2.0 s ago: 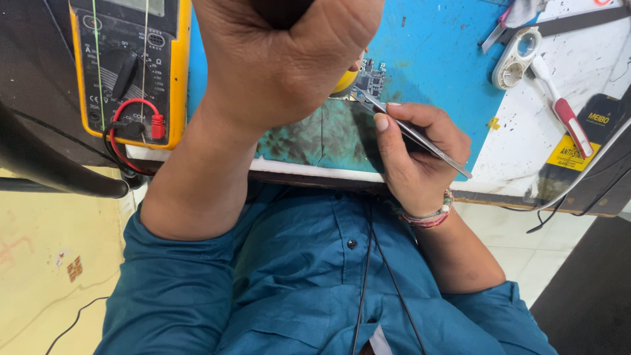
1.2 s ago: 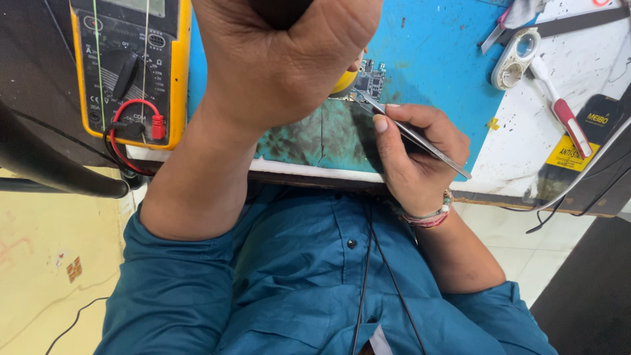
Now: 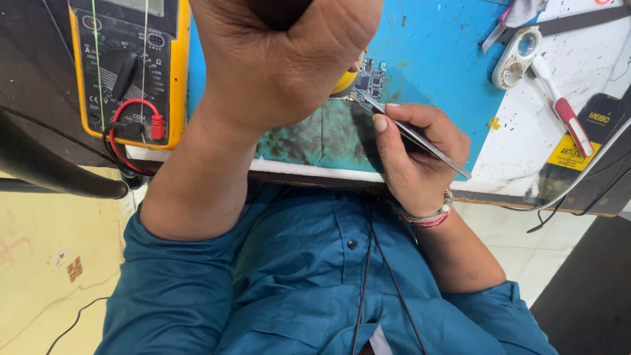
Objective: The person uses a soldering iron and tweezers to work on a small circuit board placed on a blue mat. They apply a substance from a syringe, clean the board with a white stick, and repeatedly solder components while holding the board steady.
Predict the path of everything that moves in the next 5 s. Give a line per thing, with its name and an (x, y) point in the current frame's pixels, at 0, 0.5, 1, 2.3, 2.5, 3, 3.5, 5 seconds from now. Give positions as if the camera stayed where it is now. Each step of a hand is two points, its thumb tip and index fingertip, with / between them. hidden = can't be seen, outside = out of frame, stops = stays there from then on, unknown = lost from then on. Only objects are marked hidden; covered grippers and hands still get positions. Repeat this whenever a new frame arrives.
hot air gun with yellow collar: (344, 81) (344, 82) (344, 82) (348, 84) (352, 85) (234, 178) hidden hidden
metal tweezers: (416, 136) (415, 136) hidden (418, 137) (419, 137) (431, 142) (427, 162) (443, 149)
left hand: outside/(337, 41) outside/(335, 42) outside/(333, 41) outside/(339, 46) outside/(346, 38) (126, 182)/(157, 182) outside (312, 110)/(317, 46)

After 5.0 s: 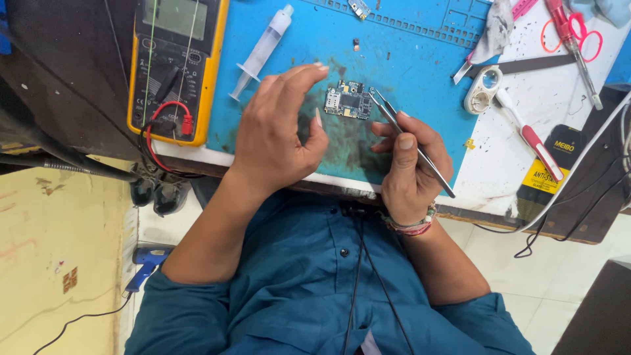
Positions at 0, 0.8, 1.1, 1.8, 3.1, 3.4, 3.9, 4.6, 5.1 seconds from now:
metal tweezers: (413, 144) (402, 134) (402, 133) (403, 130) (455, 55) stops
white and red toothbrush: (528, 134) (528, 134) (528, 134) (528, 134) (527, 133) (551, 131) (472, 123) (432, 127) (428, 128)
left hand: (314, 119)/(319, 67) (319, 131)/(334, 65) (321, 129)/(339, 61) (327, 129)/(347, 67) (331, 138)/(335, 63) (332, 138)/(339, 66) (329, 140)/(336, 67) (333, 134)/(340, 68) (334, 134)/(338, 83)
right hand: (407, 135)/(404, 114) (384, 132)/(397, 109) (382, 132)/(397, 109) (383, 130)/(399, 107) (517, 125)/(524, 103) (534, 116)/(539, 110) (463, 102)/(464, 90) (415, 106)/(418, 93) (403, 108)/(416, 93)

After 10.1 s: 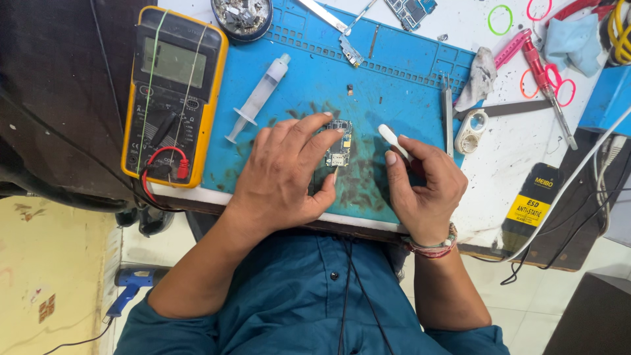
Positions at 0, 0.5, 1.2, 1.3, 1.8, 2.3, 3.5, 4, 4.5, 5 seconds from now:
white and red toothbrush: (415, 164) (415, 164) (416, 164) (415, 164) (414, 164) (414, 163) (413, 167) (394, 180) (400, 176) (420, 178)
left hand: (330, 177)/(339, 129) (331, 178)/(338, 130) (331, 178)/(338, 130) (331, 178)/(338, 129) (330, 177)/(339, 128) (329, 177)/(338, 129) (329, 178)/(330, 115) (329, 178)/(324, 124) stops
right hand: (392, 150)/(403, 139) (392, 151)/(403, 140) (392, 151)/(403, 140) (392, 151)/(403, 140) (392, 150)/(402, 139) (392, 150)/(403, 139) (392, 150)/(398, 142) (363, 175)/(357, 162) (359, 168)/(354, 159) (383, 162)/(382, 157)

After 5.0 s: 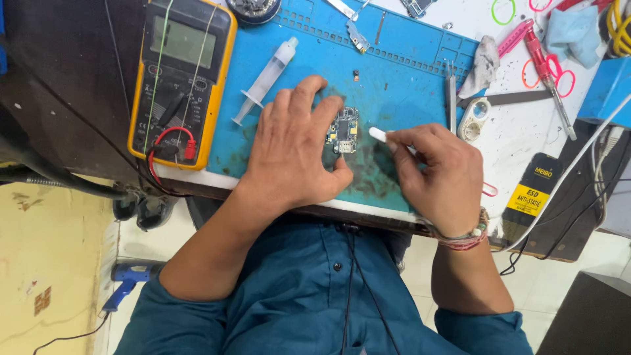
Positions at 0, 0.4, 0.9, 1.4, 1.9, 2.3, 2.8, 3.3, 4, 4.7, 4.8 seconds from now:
white and red toothbrush: (432, 161) (407, 152) (409, 147) (413, 150) (416, 152) (409, 152) (408, 149) (413, 147) (418, 143) (410, 145) (427, 145)
right hand: (394, 145)/(393, 140) (381, 149)/(371, 141) (376, 145)/(365, 137) (373, 145)/(361, 138) (373, 149)/(365, 142) (375, 144)/(369, 137) (376, 141)/(367, 134) (378, 142)/(368, 136) (385, 147)/(367, 139) (377, 151)/(364, 144) (383, 145)/(375, 139)

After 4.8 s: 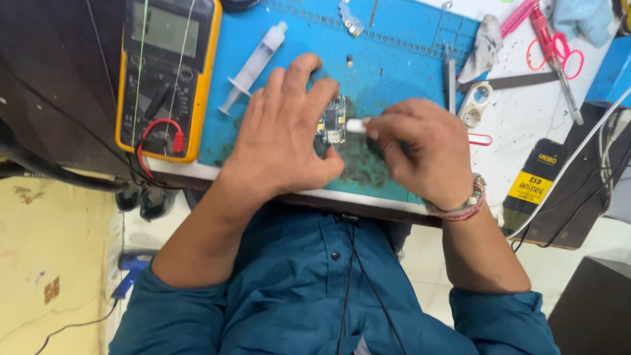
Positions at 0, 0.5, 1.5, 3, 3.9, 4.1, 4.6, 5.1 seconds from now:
white and red toothbrush: (419, 132) (408, 132) (406, 132) (405, 133) (407, 131) (404, 133) (405, 133) (410, 132)
right hand: (375, 134)/(366, 127) (358, 131)/(360, 120) (348, 130)/(351, 125) stops

